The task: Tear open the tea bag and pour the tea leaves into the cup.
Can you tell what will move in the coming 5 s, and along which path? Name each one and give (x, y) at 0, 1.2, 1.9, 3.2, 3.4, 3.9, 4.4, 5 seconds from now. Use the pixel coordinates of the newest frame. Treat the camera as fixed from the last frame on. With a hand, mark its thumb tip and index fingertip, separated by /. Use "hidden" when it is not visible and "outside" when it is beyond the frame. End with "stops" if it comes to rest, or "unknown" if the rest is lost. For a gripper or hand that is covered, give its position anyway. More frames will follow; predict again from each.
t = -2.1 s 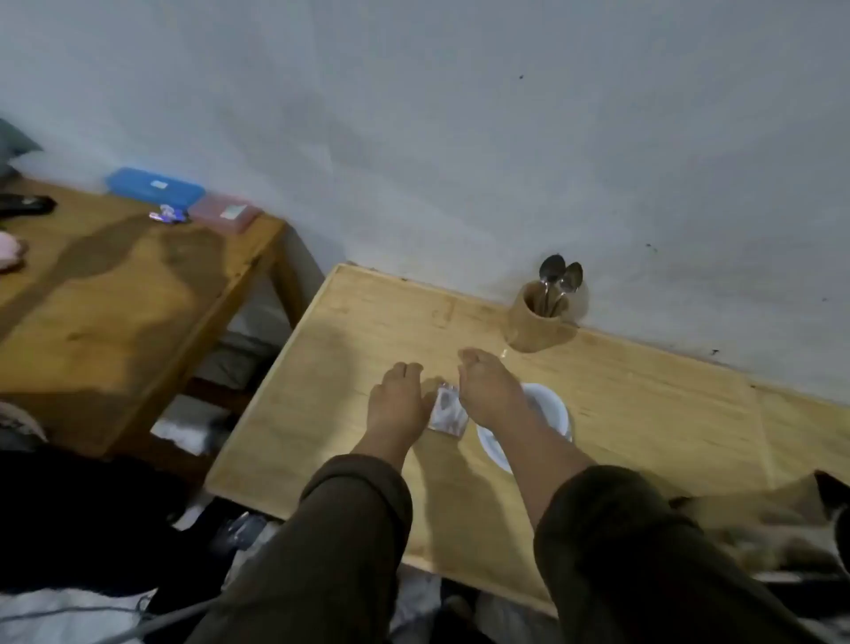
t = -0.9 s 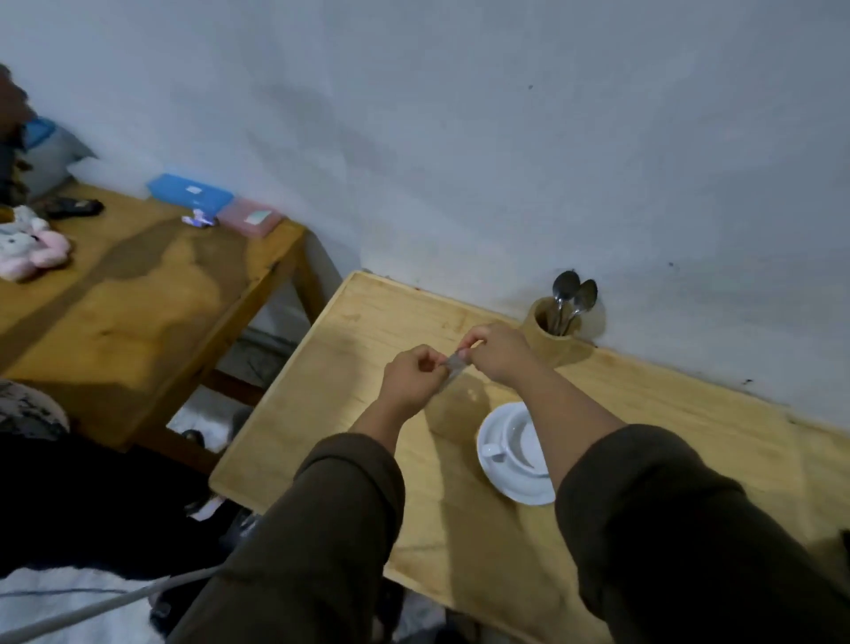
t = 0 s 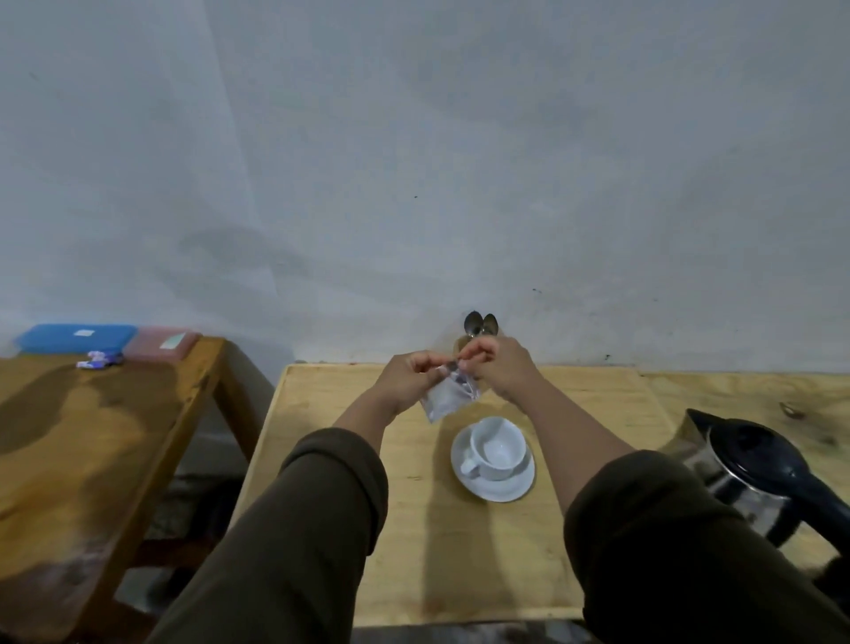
small silver tea sachet: (449, 393) (488, 381) (495, 419) (496, 429) (497, 429) (497, 429) (495, 433) (491, 406)
left hand: (445, 371)/(448, 366) (477, 348)/(490, 365) (489, 394)/(481, 411) (493, 396)/(486, 427) (492, 393)/(487, 426) (491, 395)/(489, 424) (500, 403)/(494, 426) (473, 416)/(473, 409)
right hand: (464, 367)/(461, 361) (503, 363)/(498, 362) (524, 429)/(519, 429) (513, 422)/(508, 427) (512, 424)/(511, 431) (508, 429)/(501, 419) (509, 432)/(503, 433) (516, 423)/(514, 368)

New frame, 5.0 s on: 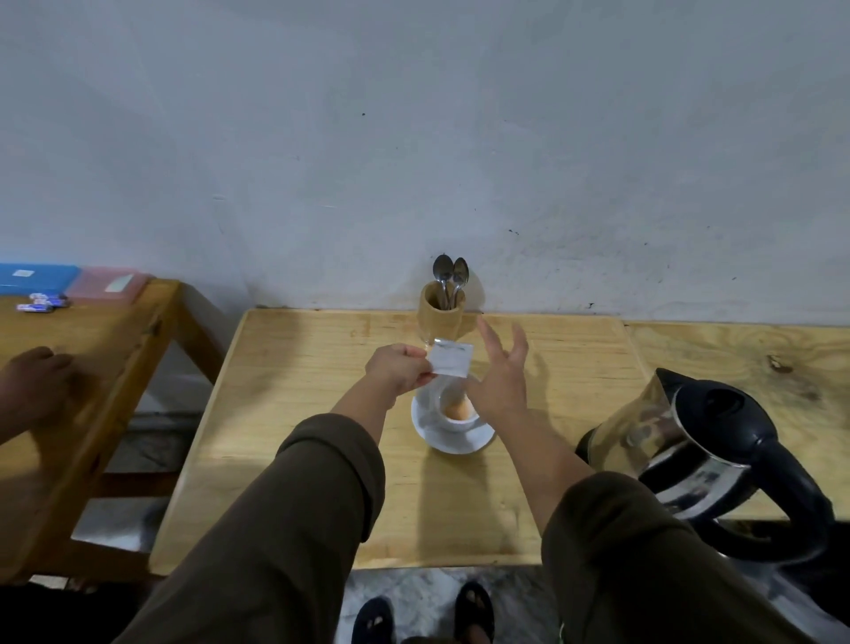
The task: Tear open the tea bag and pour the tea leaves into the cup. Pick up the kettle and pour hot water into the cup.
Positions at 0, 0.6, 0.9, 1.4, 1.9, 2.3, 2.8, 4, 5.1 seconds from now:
small silver tea sachet: (450, 359) (377, 414) (384, 427) (381, 427) (373, 424) stops
steel electric kettle with black handle: (693, 454) (693, 454) (693, 454) (693, 454) (693, 454) (693, 454) (680, 456) (577, 435) (577, 443)
left hand: (429, 369)/(428, 363) (352, 427)/(355, 420) (356, 434)/(362, 431) (360, 439)/(354, 424) (506, 523)/(486, 500) (534, 543)/(508, 533) (539, 548)/(512, 530) (429, 420)/(421, 426) (430, 411)/(418, 417)
right hand: (473, 378)/(474, 320) (391, 430)/(383, 440) (388, 456)/(388, 454) (387, 457)/(400, 446) (566, 466)/(557, 441) (735, 501)/(742, 461) (774, 502)/(780, 489) (641, 411)/(632, 391) (615, 392)/(609, 369)

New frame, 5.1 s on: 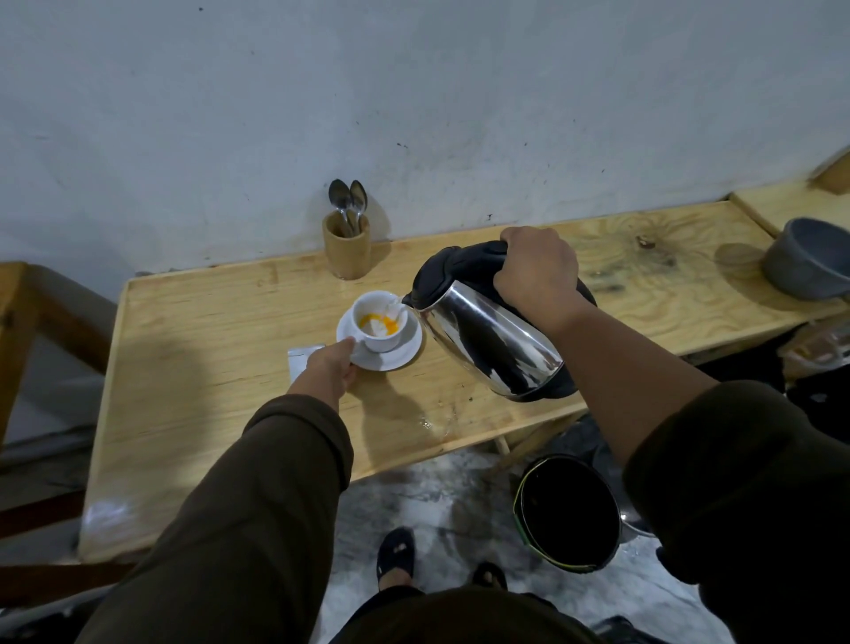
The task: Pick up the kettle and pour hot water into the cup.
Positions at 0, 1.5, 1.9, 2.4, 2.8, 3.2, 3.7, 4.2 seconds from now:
steel electric kettle with black handle: (491, 325) (496, 324) (495, 326) (497, 325) (523, 314) (578, 309) (572, 318) (570, 320)
left hand: (356, 336)/(346, 348) (356, 336)/(345, 347) (355, 337)/(344, 347) (354, 338)/(347, 347) (382, 368)/(374, 374) (481, 401)/(464, 402) (484, 402)/(452, 386) (477, 406)/(447, 395)
right hand: (511, 263)/(504, 246) (512, 257)/(503, 245) (510, 259)/(500, 247) (519, 260)/(508, 250) (591, 276)/(584, 265) (660, 317)/(653, 302) (647, 328)/(644, 321) (638, 331)/(647, 320)

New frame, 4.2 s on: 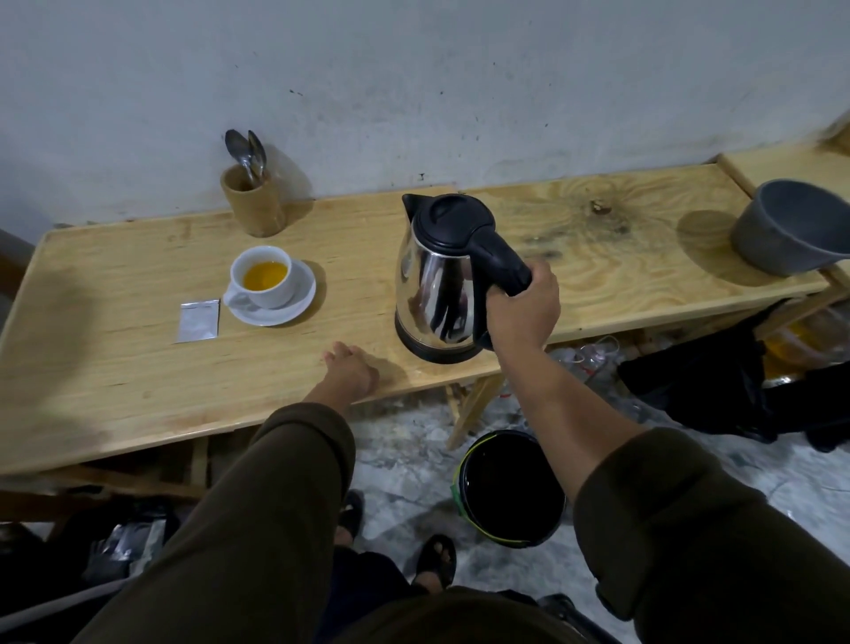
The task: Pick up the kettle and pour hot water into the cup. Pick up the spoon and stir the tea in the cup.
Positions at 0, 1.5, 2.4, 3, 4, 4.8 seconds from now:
steel electric kettle with black handle: (449, 279) (449, 240) stops
metal spoon: (258, 159) (258, 159) (247, 142) (268, 208) (270, 268) (267, 249)
left hand: (361, 366)/(339, 355) (237, 281)/(240, 308) (227, 292)/(234, 297) (238, 288)/(226, 318) (224, 283)/(218, 296) (223, 286)/(224, 301)
right hand: (494, 288)/(508, 277) (263, 175)/(267, 180) (251, 130)/(254, 134) (254, 172)/(257, 171) (292, 271)/(287, 266) (262, 223)/(268, 238)

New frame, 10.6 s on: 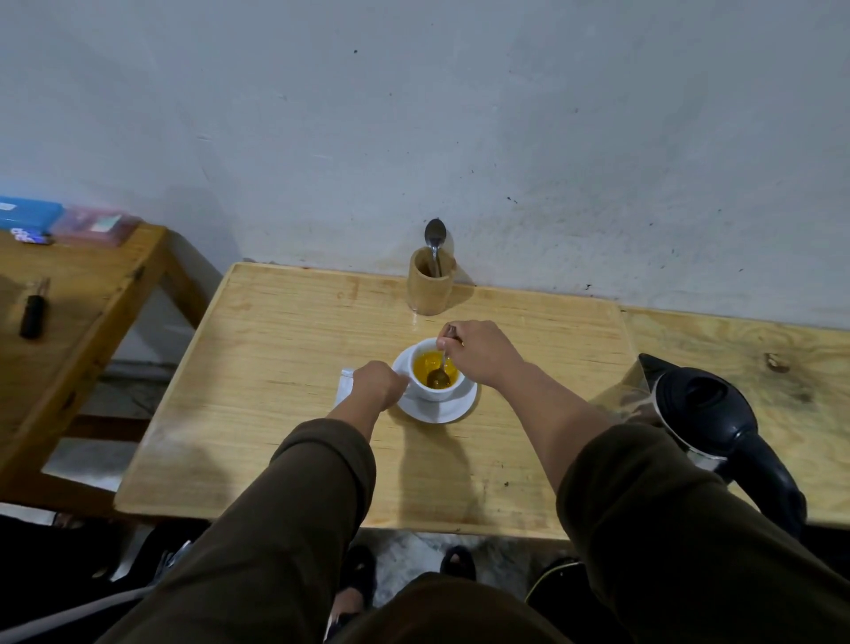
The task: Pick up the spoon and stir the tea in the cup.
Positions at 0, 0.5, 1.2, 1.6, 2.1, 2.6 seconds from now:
metal spoon: (444, 359) (438, 353) (467, 415) (480, 410) (501, 408) (501, 408)
left hand: (404, 376)/(387, 387) (400, 372)/(387, 385) (411, 389)/(397, 380) (409, 401)/(393, 381) (421, 409)/(396, 394) (424, 406)/(396, 394)
right hand: (441, 338)/(440, 347) (440, 348)/(434, 350) (472, 437)/(477, 428) (484, 450)/(490, 442) (510, 426)/(506, 415) (505, 436)/(506, 441)

